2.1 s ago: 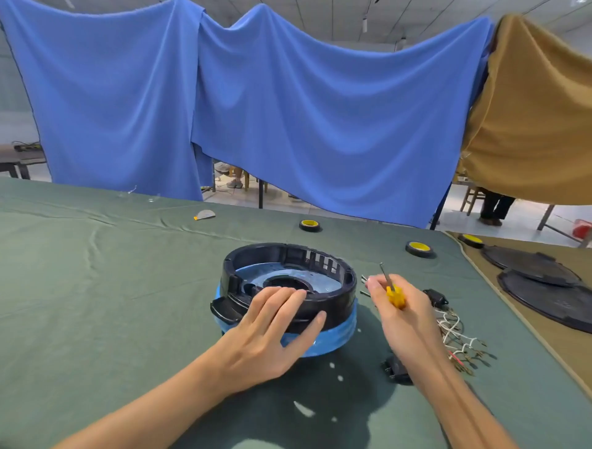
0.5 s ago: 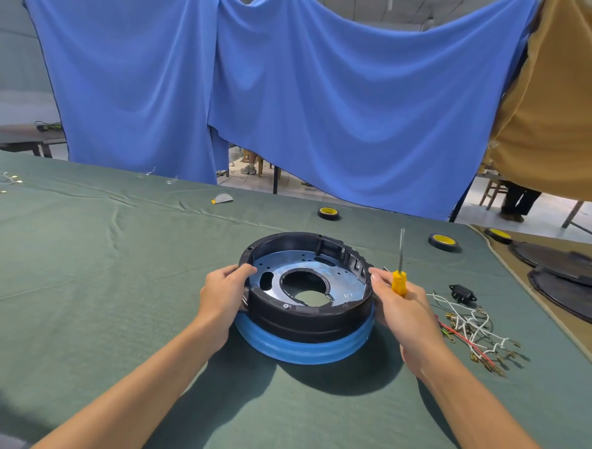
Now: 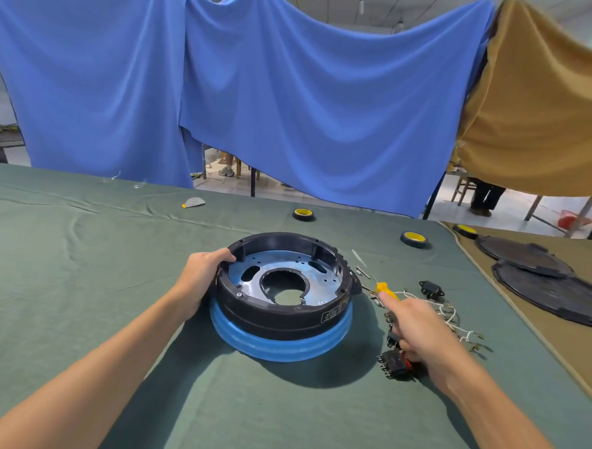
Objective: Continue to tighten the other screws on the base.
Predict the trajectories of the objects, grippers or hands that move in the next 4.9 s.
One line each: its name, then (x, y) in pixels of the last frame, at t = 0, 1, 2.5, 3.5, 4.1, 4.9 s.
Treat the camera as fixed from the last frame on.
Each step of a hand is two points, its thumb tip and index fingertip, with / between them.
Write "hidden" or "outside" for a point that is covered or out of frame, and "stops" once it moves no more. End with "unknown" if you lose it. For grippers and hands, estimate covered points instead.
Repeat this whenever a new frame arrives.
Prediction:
round blue and black appliance base: (283, 294) (283, 292) (266, 279) stops
yellow-handled screwdriver: (382, 291) (356, 353) stops
left hand: (234, 260)/(238, 272) (346, 323)/(329, 277) (314, 309)/(295, 273) (316, 308)/(291, 278) (315, 313)/(321, 256) (301, 321)/(307, 277)
right hand: (378, 287)/(401, 316) (366, 311)/(365, 314) (315, 273)/(309, 269) (323, 276)/(310, 270) (339, 281)/(326, 271) (384, 292)/(377, 294)

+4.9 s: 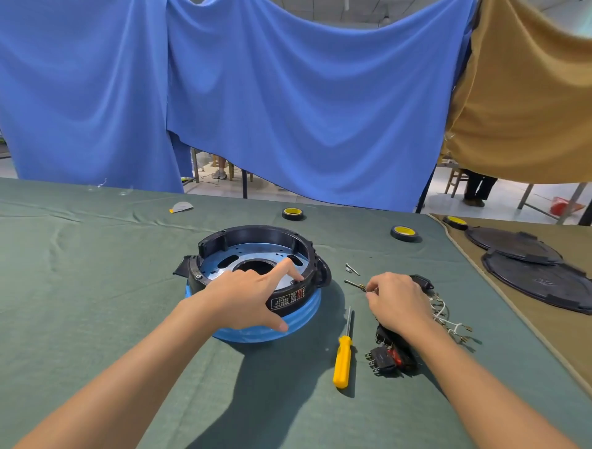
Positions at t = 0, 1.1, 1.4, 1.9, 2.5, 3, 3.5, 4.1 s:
round blue and black appliance base: (254, 280) (256, 268) (260, 240) (250, 245) (241, 268) (245, 276) (242, 276) (250, 281)
long metal screw: (355, 285) (347, 267) (344, 255) (314, 240) (276, 241) (201, 228) (196, 236) (207, 234)
left hand: (288, 323)/(292, 277) (296, 300)/(293, 250) (290, 234)/(271, 187) (220, 189)/(234, 193) (175, 243)/(201, 242) (177, 246)/(208, 247) (174, 238)/(210, 244) (187, 238)/(221, 245)
right hand: (372, 288)/(366, 290) (344, 271)/(341, 274) (343, 259)/(336, 261) (315, 243)/(308, 248) (281, 242)/(264, 237) (207, 220)/(203, 221) (206, 221)/(197, 228) (214, 220)/(207, 225)

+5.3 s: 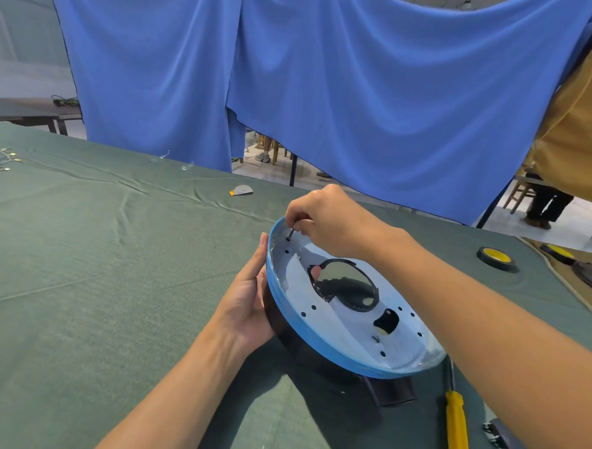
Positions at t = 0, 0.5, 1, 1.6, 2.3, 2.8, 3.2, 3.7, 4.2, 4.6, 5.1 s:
round blue and black appliance base: (347, 301) (341, 300) (341, 304) (342, 307) (343, 306) (342, 306) (343, 305) (346, 304) (344, 295) (347, 301) (359, 306)
yellow-handled screwdriver: (455, 412) (455, 412) (455, 412) (455, 412) (455, 412) (455, 412) (455, 412) (455, 412) (455, 412) (453, 433) (521, 335)
long metal screw: (290, 234) (287, 243) (287, 251) (282, 251) (283, 256) hidden hidden hidden hidden hidden hidden
left hand: (274, 237)/(308, 250) (274, 240)/(308, 258) (271, 234)/(301, 265) (278, 241)/(298, 265) (277, 245)/(299, 270) (279, 245)/(298, 270) (277, 245)/(297, 269) (280, 247)/(297, 270) (276, 253)/(280, 273) (290, 278)/(288, 288) (291, 273)/(279, 314)
right hand: (301, 217)/(288, 224) (295, 233)/(286, 235) (280, 236)/(290, 240) (295, 236)/(279, 248) (290, 250)/(282, 255) (287, 250)/(283, 253) (280, 253)/(285, 257) (277, 248)/(284, 250) (416, 278)/(411, 288) (448, 392)/(468, 381) (516, 334)/(525, 332)

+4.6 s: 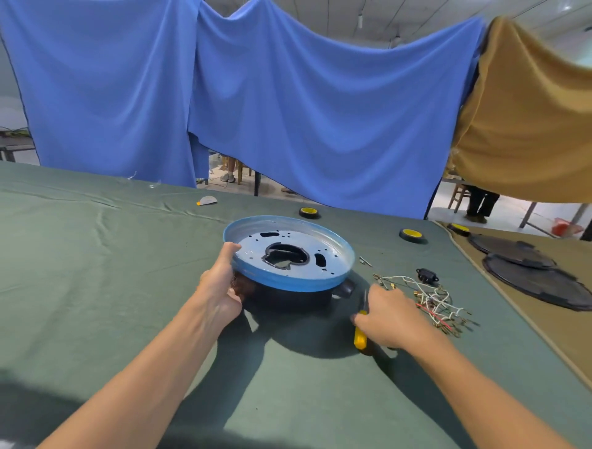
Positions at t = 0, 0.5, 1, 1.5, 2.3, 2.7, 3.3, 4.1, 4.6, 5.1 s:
round blue and black appliance base: (289, 261) (297, 263) (309, 261) (310, 260) (309, 258) (308, 256) (333, 266) stops
yellow-handled screwdriver: (361, 333) (390, 260) (328, 220) (279, 193) (268, 200) (259, 196) (282, 205) (286, 211) stops
long metal screw: hidden hidden hidden (257, 242) (255, 243) (255, 245) (281, 258) stops
left hand: (245, 247)/(245, 258) (244, 241)/(240, 279) (258, 235)/(260, 268) (258, 232)/(262, 260) (255, 230)/(261, 262) (258, 233)/(261, 262) (283, 249)/(283, 279) stops
right hand: (358, 310)/(372, 303) (390, 262)/(396, 261) (325, 212)/(338, 199) (280, 180)/(284, 169) (267, 188)/(267, 177) (258, 185)/(252, 179) (266, 194)/(282, 189) (285, 214)/(283, 210) (273, 205)/(297, 207) (266, 203)/(294, 206)

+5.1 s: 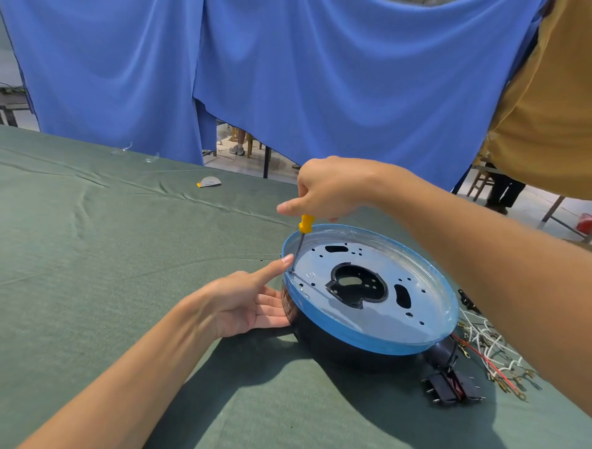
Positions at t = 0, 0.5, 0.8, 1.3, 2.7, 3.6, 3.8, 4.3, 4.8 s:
round blue and black appliance base: (367, 293) (366, 294) (367, 294) (367, 294) (367, 294) (368, 313) stops
yellow-handled screwdriver: (306, 223) (309, 225) (311, 225) (305, 219) (305, 224) (305, 239) (304, 239) (310, 253) (309, 249)
long metal screw: (291, 270) (291, 273) (291, 272) (292, 273) (292, 275) (287, 299) stops
left hand: (298, 265)/(293, 301) (297, 264)/(293, 302) (297, 265)/(294, 302) (297, 265)/(292, 301) (303, 274)/(290, 301) (292, 316)/(296, 243) (301, 318)/(305, 265) (300, 322)/(303, 262) (286, 259)/(296, 241)
right hand: (278, 204)/(316, 210) (298, 203)/(323, 220) (302, 223)/(312, 226) (300, 228)/(303, 228) (294, 215)/(305, 220) (299, 239)/(295, 240) (297, 238)/(291, 242) (287, 237)/(327, 243) (302, 230)/(324, 245)

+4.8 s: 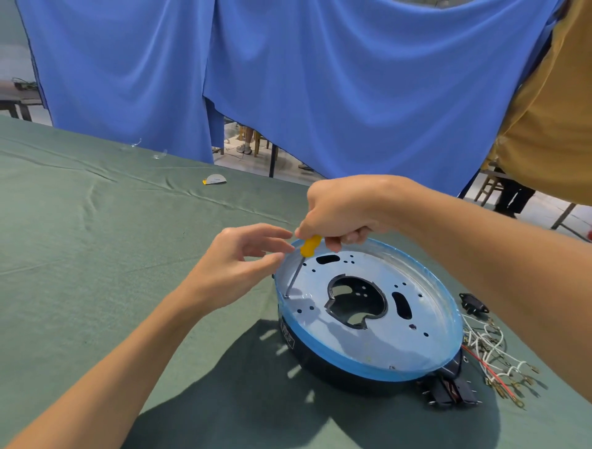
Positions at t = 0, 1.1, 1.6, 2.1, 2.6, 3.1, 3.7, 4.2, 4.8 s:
yellow-handled screwdriver: (309, 247) (304, 229) (302, 240) (300, 243) (298, 243) (303, 247) (311, 247) (305, 241) (308, 240)
left hand: (286, 257)/(297, 239) (306, 246)/(317, 232) (308, 264)/(312, 253) (308, 267)/(305, 238) (303, 274)/(301, 239) (299, 289)/(301, 254) (285, 286)/(287, 259) (274, 281)/(281, 266) (289, 292)/(284, 270)
right hand: (302, 229)/(324, 244) (287, 224)/(292, 221) (270, 213)/(306, 221) (269, 215)/(312, 219) (270, 215)/(310, 216) (286, 227)/(307, 231) (292, 212)/(329, 216) (292, 212)/(319, 225) (308, 235)/(298, 239)

